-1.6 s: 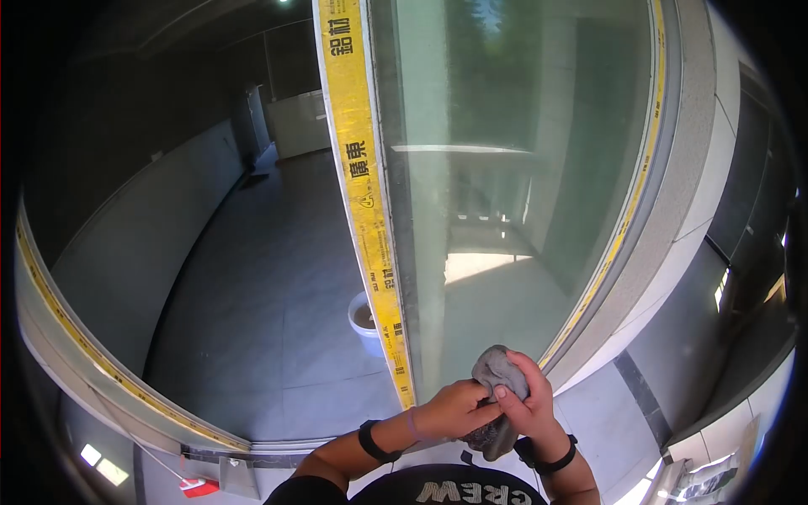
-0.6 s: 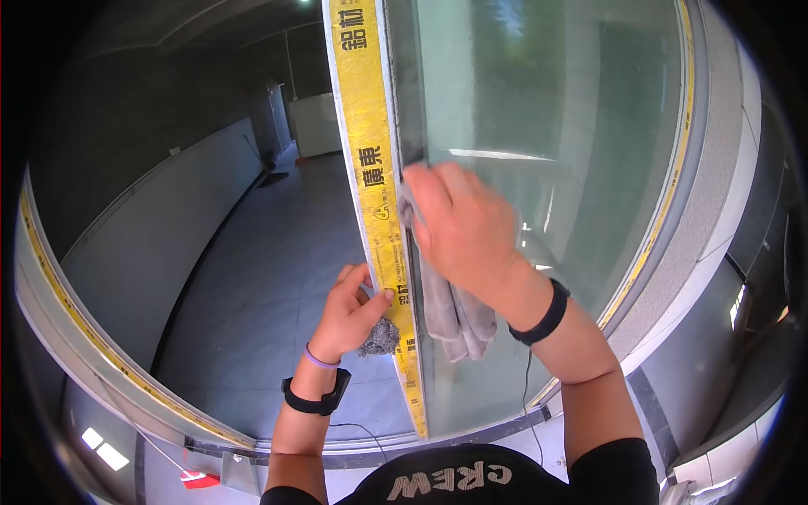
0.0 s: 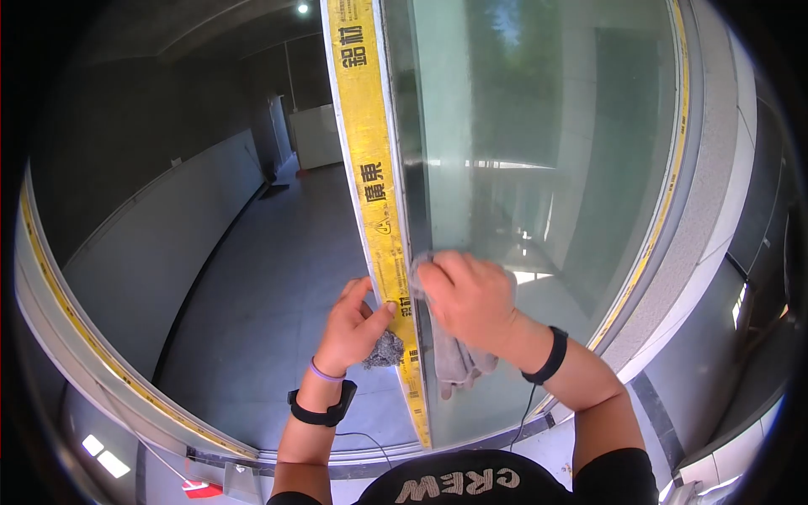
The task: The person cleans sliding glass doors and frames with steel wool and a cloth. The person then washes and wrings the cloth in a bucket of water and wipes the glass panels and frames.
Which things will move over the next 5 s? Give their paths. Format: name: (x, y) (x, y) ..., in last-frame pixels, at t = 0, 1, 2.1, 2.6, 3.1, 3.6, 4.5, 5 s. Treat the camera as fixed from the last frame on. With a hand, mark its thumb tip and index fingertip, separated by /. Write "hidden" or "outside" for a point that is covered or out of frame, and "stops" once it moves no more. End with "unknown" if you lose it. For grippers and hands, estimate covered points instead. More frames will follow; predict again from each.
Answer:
gray cleaning cloth: (452, 338) (433, 170) outside outside outside outside (460, 14) outside
left hand: (391, 306)/(388, 285) (387, 316)/(384, 293) (379, 319)/(377, 289) (377, 322)/(374, 291) (375, 322)/(371, 285) (386, 319)/(379, 292) (382, 320)/(379, 292) (406, 311)/(394, 296)
right hand: (434, 279)/(431, 267) (425, 62)/(391, 16) unknown

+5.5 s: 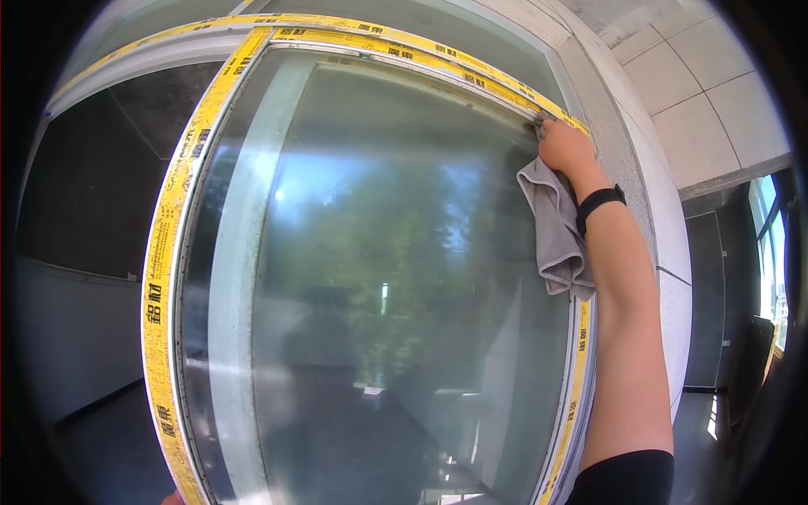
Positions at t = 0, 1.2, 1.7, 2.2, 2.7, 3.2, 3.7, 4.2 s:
gray cleaning cloth: (553, 215) (567, 303) (562, 348) (492, 279) (491, 251) (317, 481) outside outside
left hand: outside outside/(209, 503) outside/(209, 503) outside/(206, 502) outside/(198, 498) outside/(194, 496) outside outside
right hand: (550, 142)/(544, 126) (562, 225)/(558, 195) (566, 266)/(561, 229) (468, 179)/(464, 135) (505, 163)/(507, 130) (299, 467)/(243, 451) outside outside

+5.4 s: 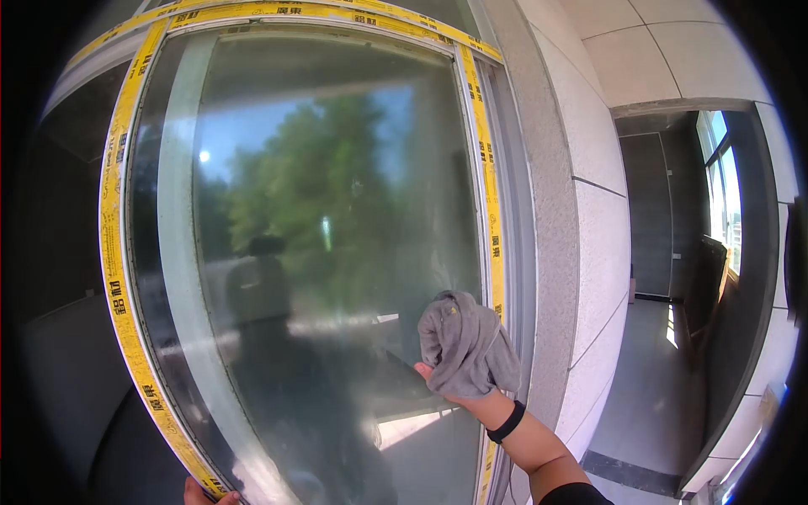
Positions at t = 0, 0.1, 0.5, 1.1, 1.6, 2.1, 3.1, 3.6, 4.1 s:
gray cleaning cloth: (467, 343) (482, 286) (486, 76) (490, 300) (477, 139) (487, 297) (429, 188) (368, 439) (301, 186)
right hand: (420, 365)/(442, 312) (431, 306)/(458, 256) (434, 82)/(462, 60) (468, 308)/(469, 268) (463, 129)/(470, 103) (469, 305)/(470, 273) (405, 180)/(411, 146) (353, 446)/(335, 421) (255, 159)/(262, 117)

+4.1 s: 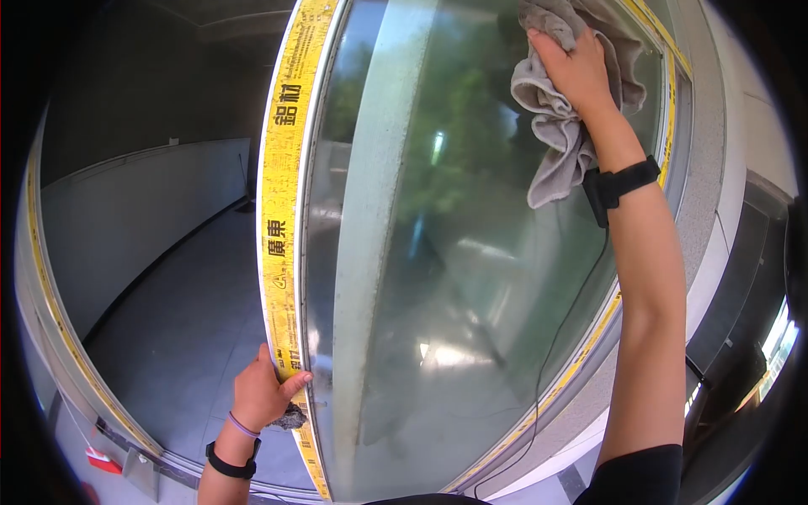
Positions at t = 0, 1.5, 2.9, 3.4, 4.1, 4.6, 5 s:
gray cleaning cloth: (568, 95) (362, 454) (488, 322) (416, 442) (425, 451) (565, 324) (469, 444)
steel wool scrubber: (289, 415) (267, 408) (276, 403) (278, 406) (276, 409) (268, 409) (255, 406)
left hand: (310, 377)/(277, 357) (281, 352)/(288, 348) (281, 355)/(286, 349) (275, 353)/(282, 346) (268, 353)/(274, 352) (254, 349)/(258, 348) (245, 344)/(246, 342)
right hand: (535, 47)/(549, 17) (352, 468)/(347, 451) (433, 358)/(459, 331) (425, 442)/(425, 418) (423, 464)/(416, 456) (532, 349)/(549, 323) (461, 451)/(455, 440)

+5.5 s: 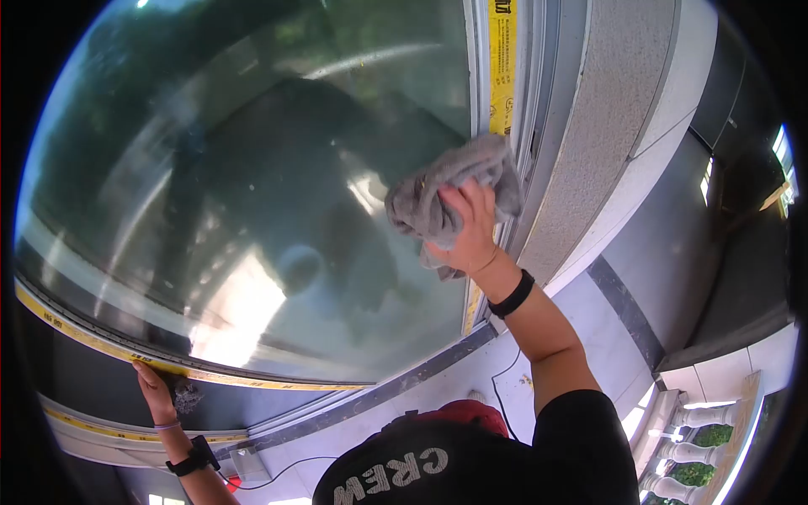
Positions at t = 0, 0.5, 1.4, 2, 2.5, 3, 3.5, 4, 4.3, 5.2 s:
gray cleaning cloth: (448, 193) (452, 156) (454, 245) (370, 382) (231, 418) (236, 332) (242, 270) (296, 276) (320, 287) (286, 274)
steel wool scrubber: (186, 396) (183, 392) (184, 403) (202, 421) (196, 450) (204, 431) (223, 378) (250, 351) (256, 352) (261, 313)
left hand: (135, 361)/(147, 348) (134, 359)/(145, 346) (129, 373)/(140, 359) (158, 396)/(179, 387) (189, 452)/(198, 442) (211, 428)/(212, 428) (231, 378)/(232, 379) (257, 358)/(256, 360) (263, 362)/(260, 359) (287, 272)/(292, 270)
right hand: (425, 231)/(441, 193) (444, 171)/(454, 132) (439, 267)/(462, 222) (369, 388)/(363, 375) (235, 411)/(233, 397) (232, 315)/(235, 312) (241, 259)/(247, 251) (297, 279)/(299, 264) (319, 293)/(320, 284) (285, 265)/(287, 266)

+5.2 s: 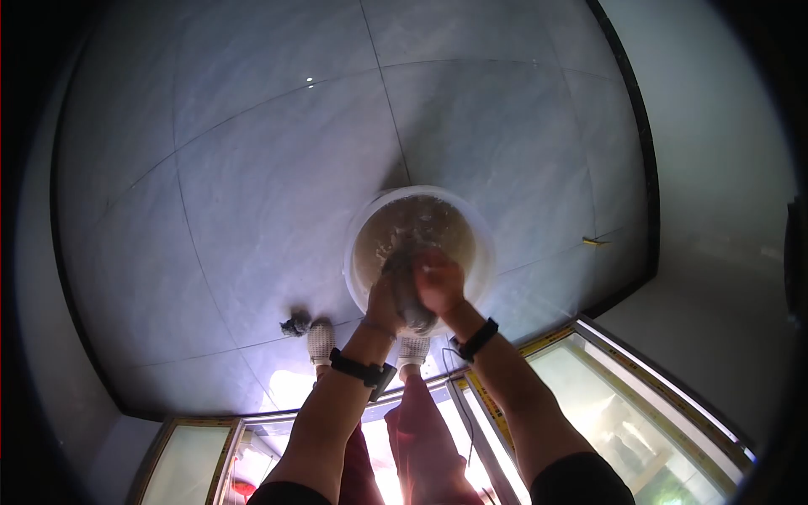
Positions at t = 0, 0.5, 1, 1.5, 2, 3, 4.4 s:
gray cleaning cloth: (409, 288) (414, 253) (436, 292) (421, 269) (427, 295) (419, 295) (438, 279)
left hand: (406, 272)/(414, 261) (402, 267)/(388, 254) (427, 255)/(431, 269) (396, 259)/(438, 259) (407, 318)/(449, 308) (443, 309)/(436, 280) (458, 310)/(414, 276)
right hand: (415, 264)/(416, 265) (436, 259)/(445, 247) (476, 307)/(466, 279) (429, 309)/(420, 287) (486, 262)/(437, 236) (423, 275)/(425, 246) (441, 241)/(448, 238)

